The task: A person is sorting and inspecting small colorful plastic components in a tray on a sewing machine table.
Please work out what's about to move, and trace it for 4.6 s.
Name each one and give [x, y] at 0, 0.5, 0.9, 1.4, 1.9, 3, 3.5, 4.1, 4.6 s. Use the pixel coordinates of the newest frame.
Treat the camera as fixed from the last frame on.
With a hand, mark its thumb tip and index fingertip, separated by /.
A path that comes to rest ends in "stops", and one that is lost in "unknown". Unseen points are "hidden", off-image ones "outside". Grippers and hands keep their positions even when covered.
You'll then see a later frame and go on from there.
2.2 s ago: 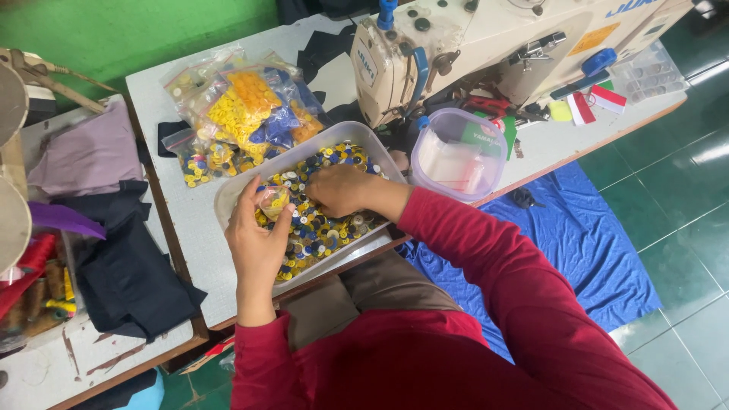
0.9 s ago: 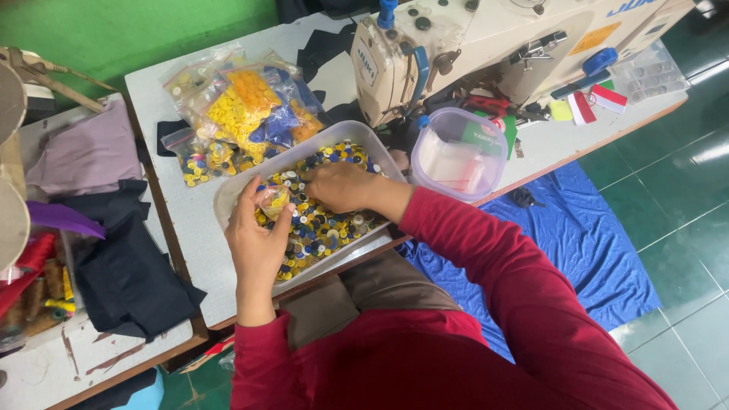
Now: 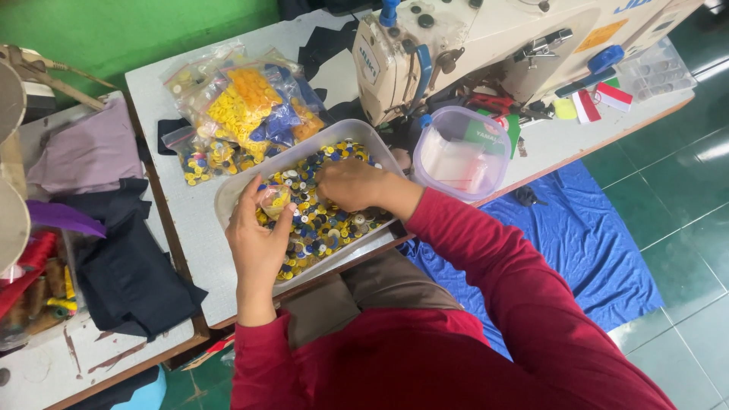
small zip bag of yellow buttons: [273, 200] [274, 200] [254, 203] [241, 202] [243, 202] [248, 200] [248, 202] stops
left hand: [293, 206]/[259, 177] [293, 207]/[260, 177] [273, 199]/[230, 176] [261, 195]/[217, 180] [263, 196]/[221, 180] [267, 196]/[227, 179] [269, 196]/[228, 179] [268, 196]/[228, 179] [273, 195]/[234, 176]
right hand: [332, 195]/[333, 200] [283, 183]/[279, 180] [314, 206]/[301, 203] [311, 205]/[300, 204] [326, 168]/[324, 164] [286, 194]/[287, 188] [293, 186]/[294, 185] [296, 184]/[290, 183] [290, 187]/[296, 181]

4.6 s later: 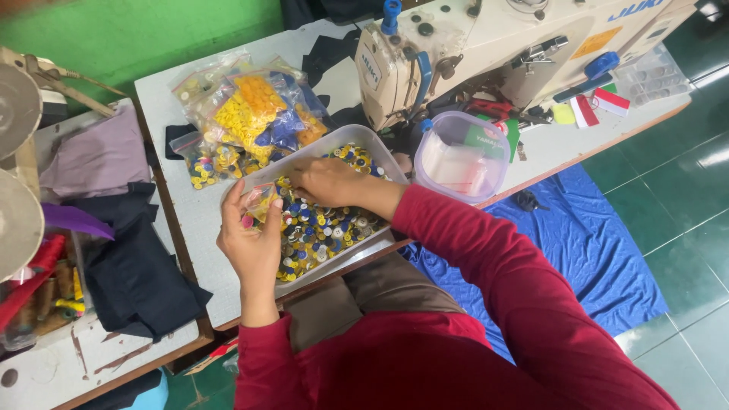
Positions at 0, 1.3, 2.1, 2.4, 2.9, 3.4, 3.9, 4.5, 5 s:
left hand: [278, 198]/[241, 179] [283, 202]/[245, 179] [291, 204]/[256, 180] [286, 204]/[250, 180] [286, 205]/[250, 180] [287, 204]/[251, 180] [290, 203]/[257, 178] [286, 203]/[251, 178] [284, 200]/[247, 178]
right hand: [294, 191]/[301, 185] [304, 179]/[307, 185] [276, 187]/[271, 183] [304, 195]/[298, 192] [319, 214]/[318, 212] [317, 216]/[320, 212] [285, 171]/[286, 169] [323, 159]/[325, 160] [313, 168]/[313, 175]

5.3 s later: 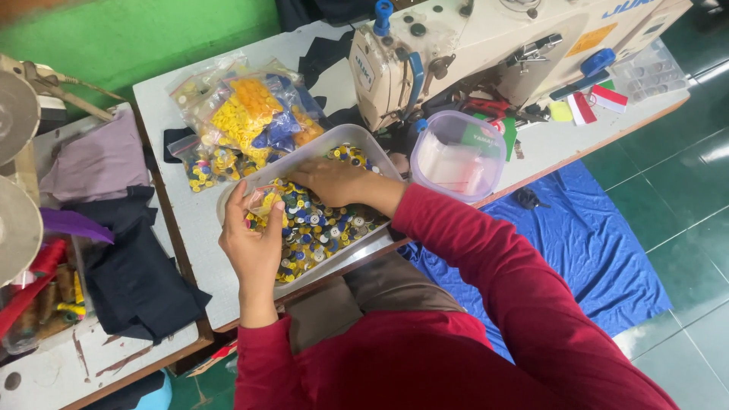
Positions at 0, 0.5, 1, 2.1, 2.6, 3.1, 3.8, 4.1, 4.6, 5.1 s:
small zip bag of yellow buttons: [263, 203] [263, 203] [263, 204] [265, 202] [272, 199] [288, 205] [284, 203] [287, 197] [299, 190] [289, 198]
left hand: [280, 203]/[243, 182] [281, 202]/[244, 180] [281, 201]/[243, 180] [283, 202]/[247, 180] [281, 202]/[251, 176] [269, 208]/[225, 174] [301, 212]/[272, 191] [305, 212]/[285, 202] [289, 184]/[288, 177] [267, 186]/[270, 185]
right hand: [319, 194]/[290, 177] [302, 186]/[294, 188] [302, 204]/[302, 204] [285, 180]/[282, 179] [271, 172]/[258, 171] [284, 206]/[281, 199] [279, 194]/[272, 190] [277, 186]/[273, 183] [282, 182]/[275, 174] [295, 192]/[286, 173]

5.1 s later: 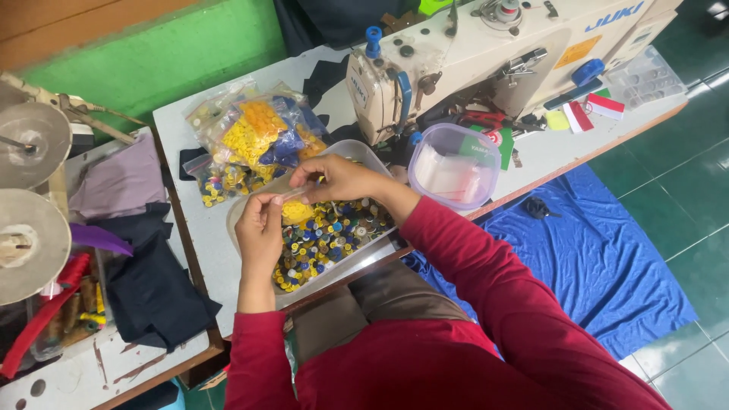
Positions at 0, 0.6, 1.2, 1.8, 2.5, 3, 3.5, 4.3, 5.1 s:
small zip bag of yellow buttons: [295, 208] [300, 208] [303, 209] [301, 206] [301, 205] [301, 202] [291, 195] [267, 180] [234, 120]
left hand: [274, 198]/[278, 197] [288, 201]/[284, 201] [296, 202]/[291, 201] [290, 203]/[284, 203] [291, 203]/[287, 203] [288, 202]/[283, 203] [272, 193]/[268, 190] [285, 204]/[243, 182] [257, 192]/[221, 178]
right hand: [300, 203]/[292, 185] [297, 199]/[301, 195] [295, 201]/[300, 199] [294, 197]/[295, 194] [295, 199]/[295, 197] [297, 193]/[300, 188] [292, 213]/[286, 199] [287, 198]/[276, 145] [251, 127]/[246, 121]

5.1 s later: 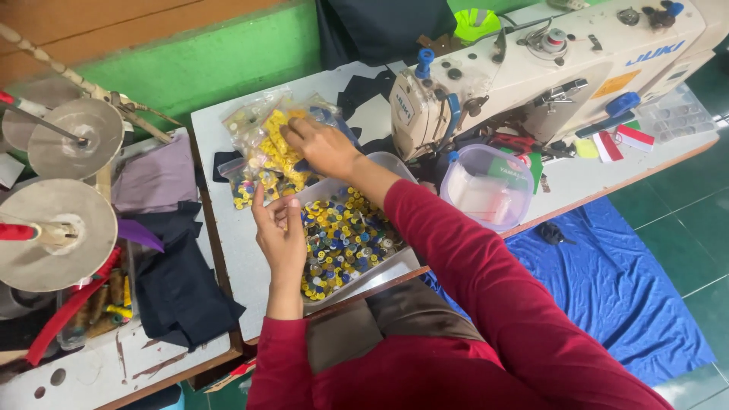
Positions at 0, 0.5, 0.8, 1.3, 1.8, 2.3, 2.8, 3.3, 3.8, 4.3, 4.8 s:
empty clear zip bag: hidden hidden hidden hidden hidden hidden [480, 189] [323, 194] [313, 200] [315, 189] [310, 196]
left hand: [294, 203]/[259, 186] [303, 204]/[282, 188] [334, 225]/[315, 210] [346, 230]/[332, 211] [334, 257]/[324, 227] [325, 221]/[318, 202] [330, 223]/[322, 205] [285, 208]/[307, 212] [313, 212]/[304, 201] [310, 211]/[307, 211] [316, 214]/[314, 213]
right hand: [291, 139]/[286, 133] [297, 168]/[280, 132] [360, 210]/[357, 192] [358, 210]/[344, 195] [387, 231]/[387, 228] [483, 191]/[482, 182] [484, 172]/[486, 169] [338, 178]/[340, 173] [322, 189]/[324, 187] [314, 213]/[317, 208] [319, 206]/[313, 210]

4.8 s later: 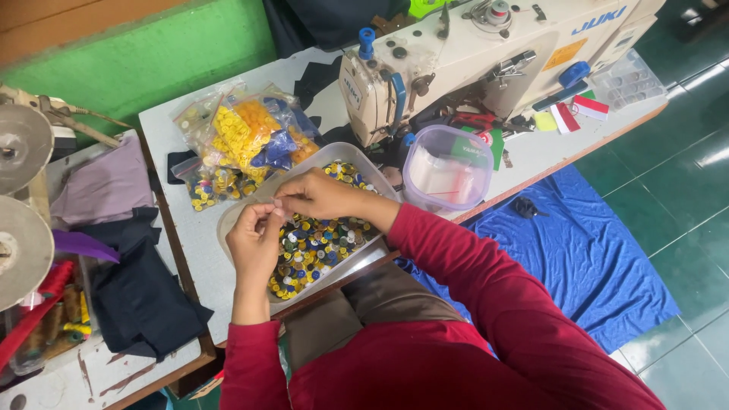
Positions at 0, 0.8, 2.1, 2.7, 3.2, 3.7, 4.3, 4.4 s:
empty clear zip bag: [269, 194] [279, 201] [280, 216] [278, 214] [271, 206] stops
left hand: [279, 211]/[276, 210] [276, 215]/[272, 214] [295, 215]/[274, 188] [303, 215]/[275, 190] [288, 207]/[260, 186] [286, 206]/[257, 186] [289, 209]/[262, 187] [289, 209]/[263, 188]
right hand: [277, 204]/[272, 207] [288, 213]/[270, 184] [287, 231]/[275, 218] [285, 216]/[282, 219] [320, 174]/[314, 173] [324, 172]/[312, 173] [328, 185]/[323, 185] [326, 178]/[319, 179]

